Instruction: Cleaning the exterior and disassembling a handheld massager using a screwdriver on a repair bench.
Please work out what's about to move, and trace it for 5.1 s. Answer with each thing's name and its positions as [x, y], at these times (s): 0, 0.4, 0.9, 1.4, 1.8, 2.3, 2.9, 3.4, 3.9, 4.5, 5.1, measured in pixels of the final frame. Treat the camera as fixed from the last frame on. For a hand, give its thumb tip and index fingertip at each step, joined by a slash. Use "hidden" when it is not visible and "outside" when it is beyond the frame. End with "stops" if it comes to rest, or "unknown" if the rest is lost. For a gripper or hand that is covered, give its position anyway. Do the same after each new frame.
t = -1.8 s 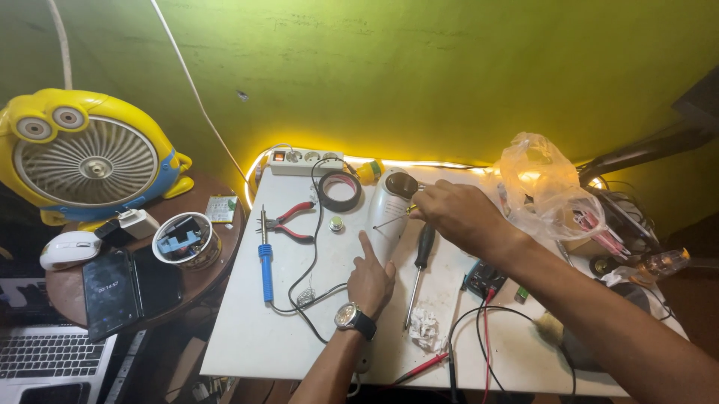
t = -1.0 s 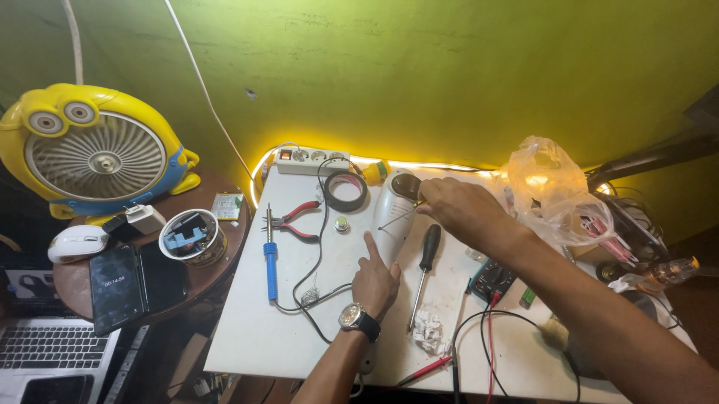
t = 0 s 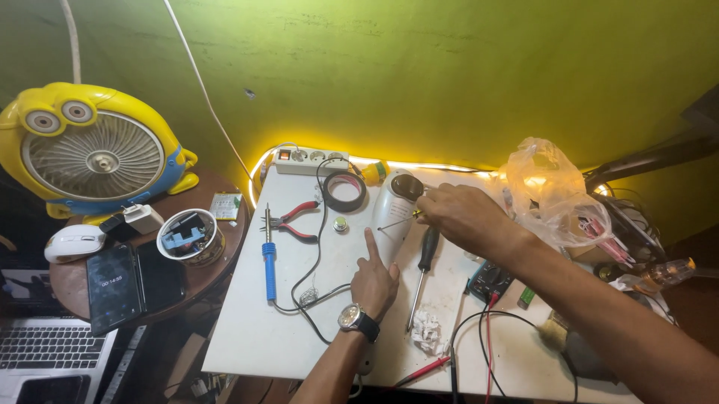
white handheld massager: [390, 230] [389, 229] [389, 229] [391, 229] [390, 228] [391, 230] [391, 230] [392, 230] [394, 230] [407, 236] [399, 232]
yellow and black screwdriver: [417, 212] [412, 212] [414, 208] [420, 214] [416, 211] [418, 213] [424, 214] [425, 215] [439, 214] [466, 252] [429, 272]
left hand: [392, 264]/[366, 233] [392, 264]/[364, 234] [393, 263]/[364, 237] [392, 264]/[365, 234] [392, 265]/[364, 239] [393, 265]/[364, 240] [394, 266]/[366, 237] [393, 266]/[366, 237] [394, 267]/[368, 234] [394, 272]/[393, 238] [397, 259]/[378, 240]
right hand: [420, 218]/[432, 212] [410, 203]/[434, 222] [428, 217]/[428, 203] [417, 215]/[439, 219] [410, 202]/[443, 220] [410, 203]/[448, 225] [417, 202]/[456, 229] [421, 199]/[455, 230] [438, 204]/[457, 227] [470, 265]/[466, 253] [428, 276]/[428, 265]

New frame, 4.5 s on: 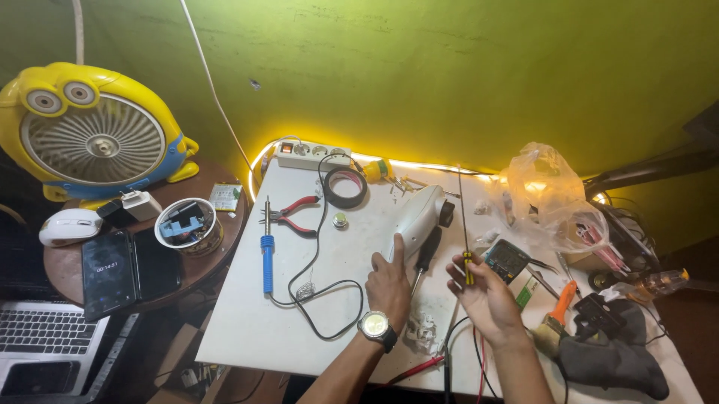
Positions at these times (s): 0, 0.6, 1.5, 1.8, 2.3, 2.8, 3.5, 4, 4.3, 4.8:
white handheld massager: [409, 235] [401, 230] [392, 221] [399, 236] [397, 258] [394, 288] [389, 299] stops
yellow and black screwdriver: [467, 252] [430, 271] [433, 271] [433, 271] [441, 263] [438, 257] [484, 235] [442, 205] [440, 203] [420, 199]
left hand: [394, 270]/[395, 236] [399, 257]/[380, 237] [410, 216]/[373, 200] [425, 212]/[403, 183] [426, 231]/[403, 190] [414, 278]/[404, 211] [397, 265]/[370, 217] stops
right hand: [472, 266]/[468, 254] [428, 276]/[429, 265] [433, 280]/[431, 271] [432, 280]/[429, 272] [443, 278]/[438, 269] [442, 274]/[438, 266] [491, 241]/[489, 230] [445, 201]/[455, 177] [442, 199]/[452, 175] [419, 201]/[419, 166]

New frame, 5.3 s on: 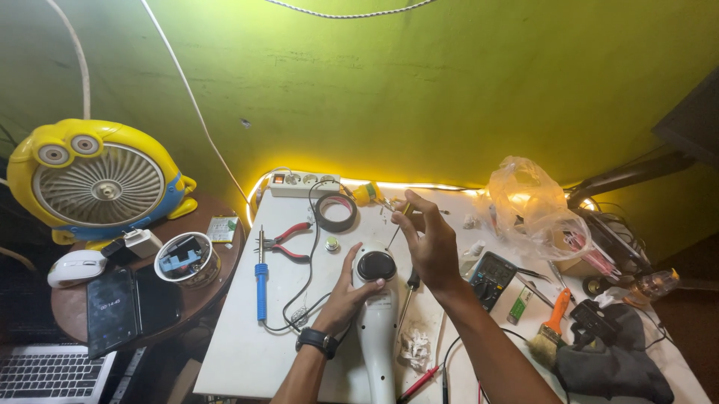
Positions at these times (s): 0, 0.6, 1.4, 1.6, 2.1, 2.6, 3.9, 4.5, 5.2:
white handheld massager: [377, 315] [373, 317] [372, 316] [372, 317] [371, 318] [372, 318] [370, 324] [380, 326] [391, 337]
yellow and black screwdriver: [402, 221] [394, 228] [379, 224] [374, 222] [378, 218] [368, 219] [435, 220] hidden hidden
left hand: [383, 281]/[360, 241] [373, 231]/[380, 247] [364, 237]/[371, 252] [360, 240]/[369, 255] [358, 249]/[372, 249] [358, 246]/[371, 247] [355, 250]/[366, 248] [375, 249]/[381, 246] [387, 248]/[395, 252]
right hand: [396, 221]/[407, 196] [392, 229]/[394, 205] [372, 215]/[371, 195] [368, 210]/[363, 187] [376, 203]/[374, 179] [363, 221]/[357, 184] [421, 218]/[428, 193] [405, 284]/[384, 275] [421, 297]/[398, 279]

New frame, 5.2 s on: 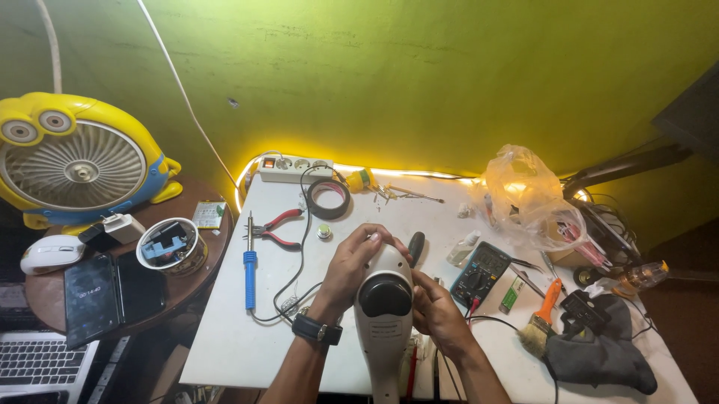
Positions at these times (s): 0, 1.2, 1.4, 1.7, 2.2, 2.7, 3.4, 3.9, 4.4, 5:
white handheld massager: [384, 328] [375, 314] [372, 311] [378, 309] [375, 311] [372, 293] [369, 291] stops
yellow and black screwdriver: hidden hidden hidden hidden [427, 235] hidden hidden hidden hidden [410, 226]
left hand: [382, 237]/[391, 241] [352, 236]/[371, 240] [338, 244]/[347, 254] [367, 272]/[350, 239] [382, 280]/[354, 235] [380, 267]/[366, 229] [373, 263]/[361, 227] [325, 233]/[358, 226] [368, 226]/[369, 237] [358, 229]/[364, 231]
right hand: [416, 287]/[392, 268] [390, 266]/[372, 266] [386, 265]/[372, 265] [394, 261]/[386, 263] [420, 237]/[426, 220] [399, 226]/[400, 219] [383, 216]/[384, 218] [392, 222]/[387, 223] [393, 225]/[392, 232] [366, 229]/[361, 232]

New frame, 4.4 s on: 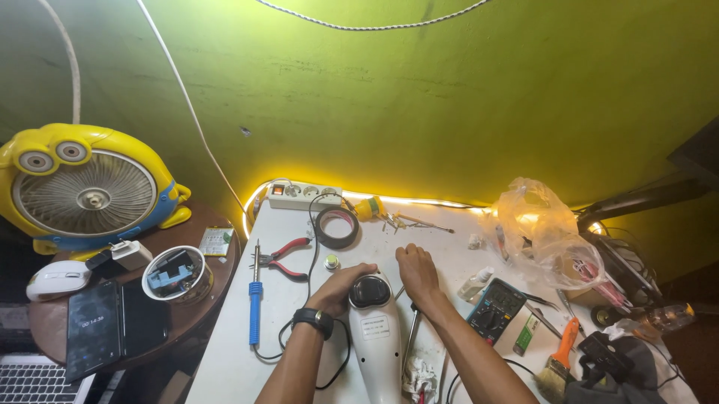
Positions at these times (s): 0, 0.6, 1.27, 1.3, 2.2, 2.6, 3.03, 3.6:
yellow and black screwdriver: hidden [423, 262] [425, 261] [425, 261] [400, 251] [428, 242] [410, 247] [394, 255]
left hand: [379, 260]/[380, 271] [369, 264]/[375, 266] [368, 260]/[372, 260] [367, 260]/[372, 260] [372, 275]/[378, 276] stops
right hand: [404, 257]/[403, 265] [378, 265]/[372, 268] [392, 263]/[381, 255] [396, 262]/[384, 252] [409, 265]/[404, 256] [425, 249]/[449, 213] [406, 255]/[428, 217] [388, 270]/[401, 232]

